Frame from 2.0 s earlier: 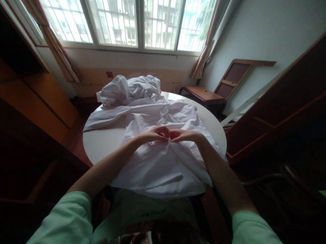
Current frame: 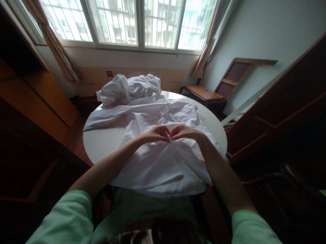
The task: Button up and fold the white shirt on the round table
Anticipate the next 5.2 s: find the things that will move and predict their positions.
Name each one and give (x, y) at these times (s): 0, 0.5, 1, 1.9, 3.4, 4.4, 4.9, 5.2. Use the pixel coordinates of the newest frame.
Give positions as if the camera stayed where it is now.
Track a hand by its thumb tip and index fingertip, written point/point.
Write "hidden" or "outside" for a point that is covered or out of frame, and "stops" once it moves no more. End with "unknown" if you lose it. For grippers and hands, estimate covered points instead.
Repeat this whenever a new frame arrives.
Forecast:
left hand: (170, 142)/(169, 136) (168, 144)/(169, 140) stops

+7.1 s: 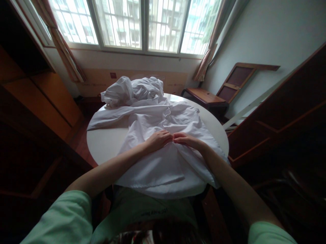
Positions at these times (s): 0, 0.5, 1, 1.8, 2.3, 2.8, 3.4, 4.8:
white button-up shirt: (168, 150) (168, 150) (168, 150) (164, 144) (165, 144) (165, 145) (166, 144) (168, 144)
left hand: (172, 140)/(171, 141) (172, 139)/(171, 141) (169, 138)/(171, 138) (140, 128)/(140, 125) (137, 126)/(136, 121) (133, 122)/(132, 121) (132, 121)/(132, 122) (125, 145)/(122, 149)
right hand: (173, 142)/(174, 142) (173, 143)/(174, 142) (172, 142)/(173, 143) (171, 146)/(177, 149) (176, 170)/(171, 159) (180, 179)/(179, 181) (186, 192)/(185, 197) (221, 145)/(219, 147)

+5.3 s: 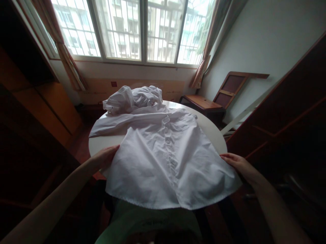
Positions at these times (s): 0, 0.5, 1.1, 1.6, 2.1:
right hand: (220, 157)/(218, 157) (217, 162)/(218, 166) (223, 163)/(226, 166) (220, 159)/(218, 164) (223, 164)/(220, 166)

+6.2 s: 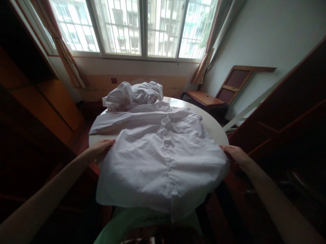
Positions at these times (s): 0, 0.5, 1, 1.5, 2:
left hand: (120, 140)/(118, 145) (120, 134)/(118, 138) (124, 129)/(122, 134) stops
right hand: (219, 147)/(216, 149) (215, 143)/(215, 145) (206, 135)/(207, 137) (208, 135)/(208, 134) (206, 131)/(206, 130)

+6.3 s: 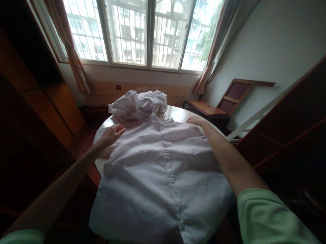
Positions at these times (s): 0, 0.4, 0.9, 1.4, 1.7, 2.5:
left hand: (125, 130)/(123, 133) (160, 121)/(160, 119) (176, 123)/(175, 122) (172, 113)/(173, 113) (168, 118)/(167, 113) (194, 132)/(195, 132)
right hand: (182, 117)/(183, 117) (188, 127)/(188, 128) (216, 150)/(213, 149) (211, 145)/(210, 147) (219, 142)/(224, 146) (214, 172)/(224, 171)

